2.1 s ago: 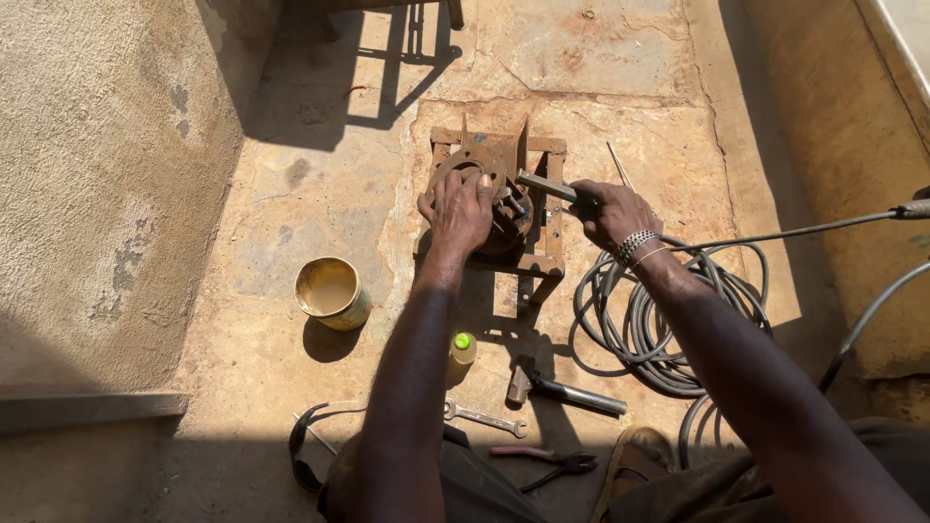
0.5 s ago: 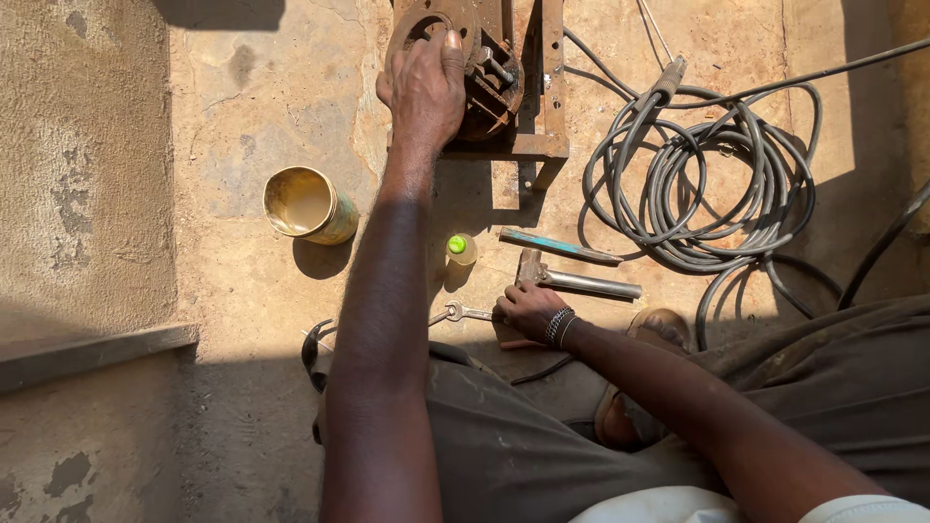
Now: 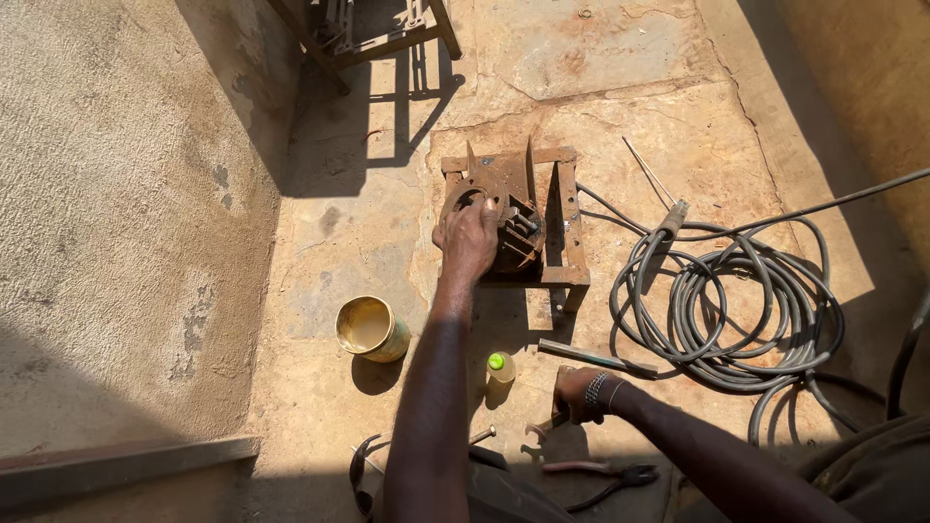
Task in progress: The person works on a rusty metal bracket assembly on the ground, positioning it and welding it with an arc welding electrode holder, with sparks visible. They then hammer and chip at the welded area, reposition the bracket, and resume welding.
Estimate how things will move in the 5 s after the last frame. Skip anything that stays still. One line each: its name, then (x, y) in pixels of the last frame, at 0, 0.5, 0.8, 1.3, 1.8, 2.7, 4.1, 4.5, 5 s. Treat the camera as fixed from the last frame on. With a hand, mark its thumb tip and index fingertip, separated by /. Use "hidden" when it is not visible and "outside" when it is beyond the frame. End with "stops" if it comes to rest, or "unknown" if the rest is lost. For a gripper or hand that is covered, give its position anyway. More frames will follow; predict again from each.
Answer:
rusty flanged metal bracket: (494, 228) (492, 230) (495, 231) (501, 224) (508, 211) (512, 228) stops
open-ended wrench: (559, 420) (550, 234) (545, 236) (548, 226) (553, 216) (538, 206) (551, 205) stops
left hand: (492, 200)/(488, 202) (506, 183)/(488, 198) (508, 191)/(486, 202) (515, 188)/(490, 192) (531, 181)/(510, 204) (520, 172)/(499, 202) (533, 167)/(504, 193) (532, 168)/(503, 190) (529, 168)/(504, 197)
right hand: (578, 416)/(568, 412) (571, 259)/(565, 234) (556, 254)/(551, 230) (564, 247)/(555, 218) (586, 227)/(569, 208) (546, 210)/(573, 211) (569, 208)/(597, 214) stops

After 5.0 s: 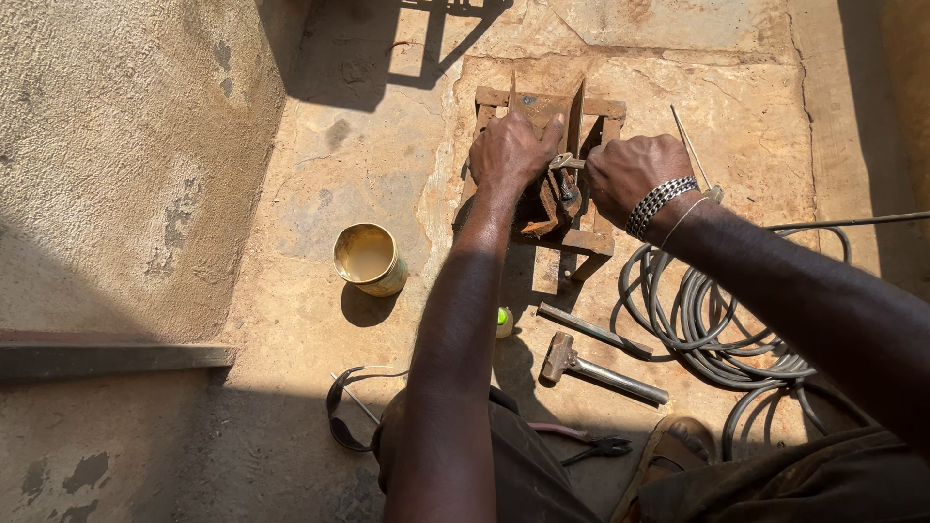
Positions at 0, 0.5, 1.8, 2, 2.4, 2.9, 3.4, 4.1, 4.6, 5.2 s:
rusty flanged metal bracket: (533, 177) (533, 179) (522, 198) (520, 199) (522, 203) (520, 210) (530, 203) (533, 170) (537, 184) (525, 183)
open-ended wrench: (586, 164) (588, 165) (654, 203) (647, 270) (640, 309) (630, 317) (625, 311) (623, 316) (625, 316) (615, 310)
left hand: (561, 120)/(526, 147) (559, 121)/(527, 148) (536, 146)/(508, 159) (532, 151)/(506, 156) (538, 160)/(509, 160) (536, 167)/(508, 171) (563, 169)/(536, 168) (533, 138)/(517, 142) (526, 140)/(505, 163) (533, 162)/(499, 163)
right hand: (598, 170)/(628, 189) (594, 171)/(630, 190) (670, 226)/(687, 218) (657, 287)/(668, 276) (651, 314)/(660, 312) (645, 330)/(643, 319) (626, 315)/(628, 310) (633, 328)/(619, 307) (633, 321)/(617, 304) (614, 323)/(605, 295)

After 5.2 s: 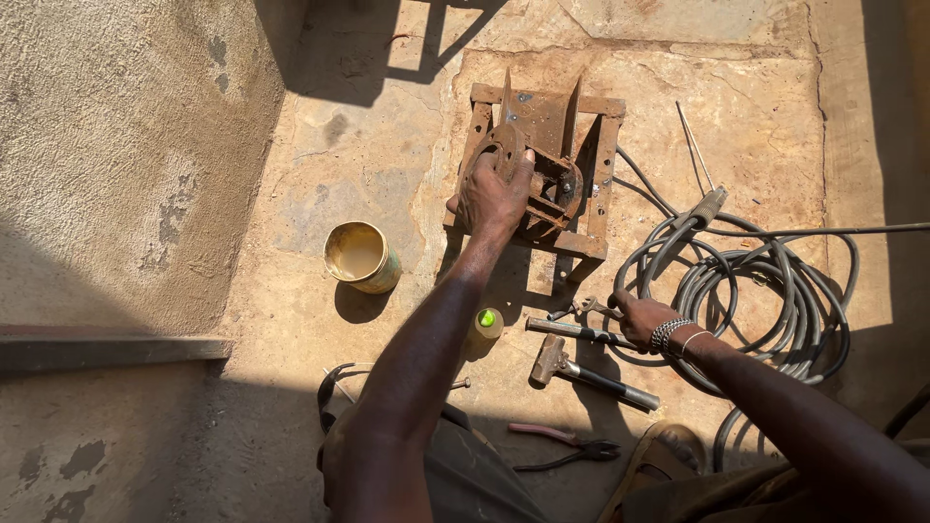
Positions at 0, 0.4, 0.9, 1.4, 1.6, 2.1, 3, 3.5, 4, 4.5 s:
rusty flanged metal bracket: (525, 180) (528, 166) stops
open-ended wrench: (610, 312) (600, 310) (596, 309) (585, 298) stops
welding electrode holder with rod and cable: (705, 211) (705, 211) (705, 211) (705, 211) (705, 211) (700, 206) (851, 188) (824, 179) (819, 181) (812, 192)
left hand: (534, 158)/(501, 159) (541, 165)/(515, 153) (507, 162)/(481, 134) (503, 232)/(487, 187) (521, 358)/(513, 305) (441, 369)/(436, 326) (495, 368)/(487, 316) (493, 366)/(486, 316) (493, 365)/(486, 315) (476, 351)/(467, 300)
right hand: (615, 322)/(607, 294) (604, 326)/(595, 291) (595, 333)/(593, 320) (620, 262)/(624, 268) (704, 224)/(699, 228) (659, 202)/(653, 205) (811, 248)/(842, 172) (816, 240)/(830, 175) (814, 242)/(821, 178) (794, 248)/(802, 178)

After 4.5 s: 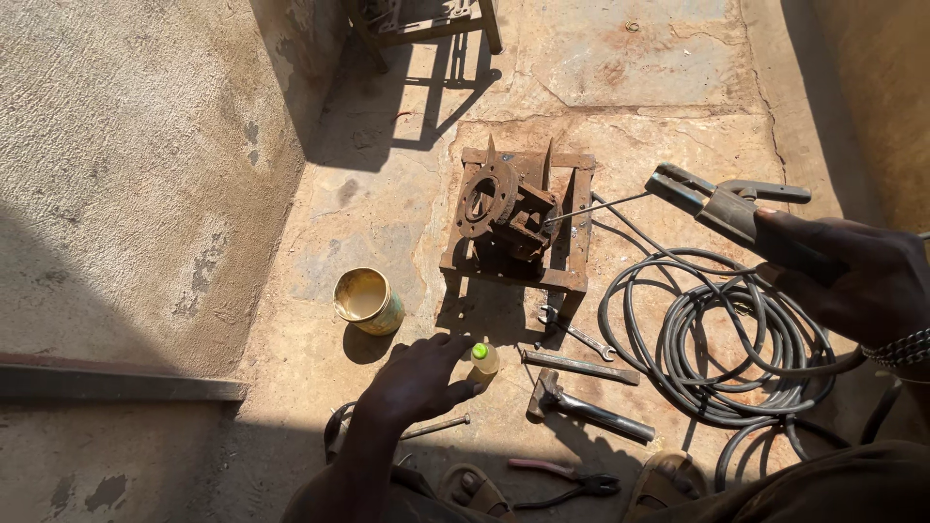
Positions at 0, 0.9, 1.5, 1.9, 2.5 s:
welding electrode holder with rod and cable: (731, 215) (752, 187) (699, 199) stops
right hand: (768, 278)/(763, 213) (743, 251)/(763, 191) (694, 247)/(702, 200) (690, 242)/(697, 198) (696, 238)/(706, 191)

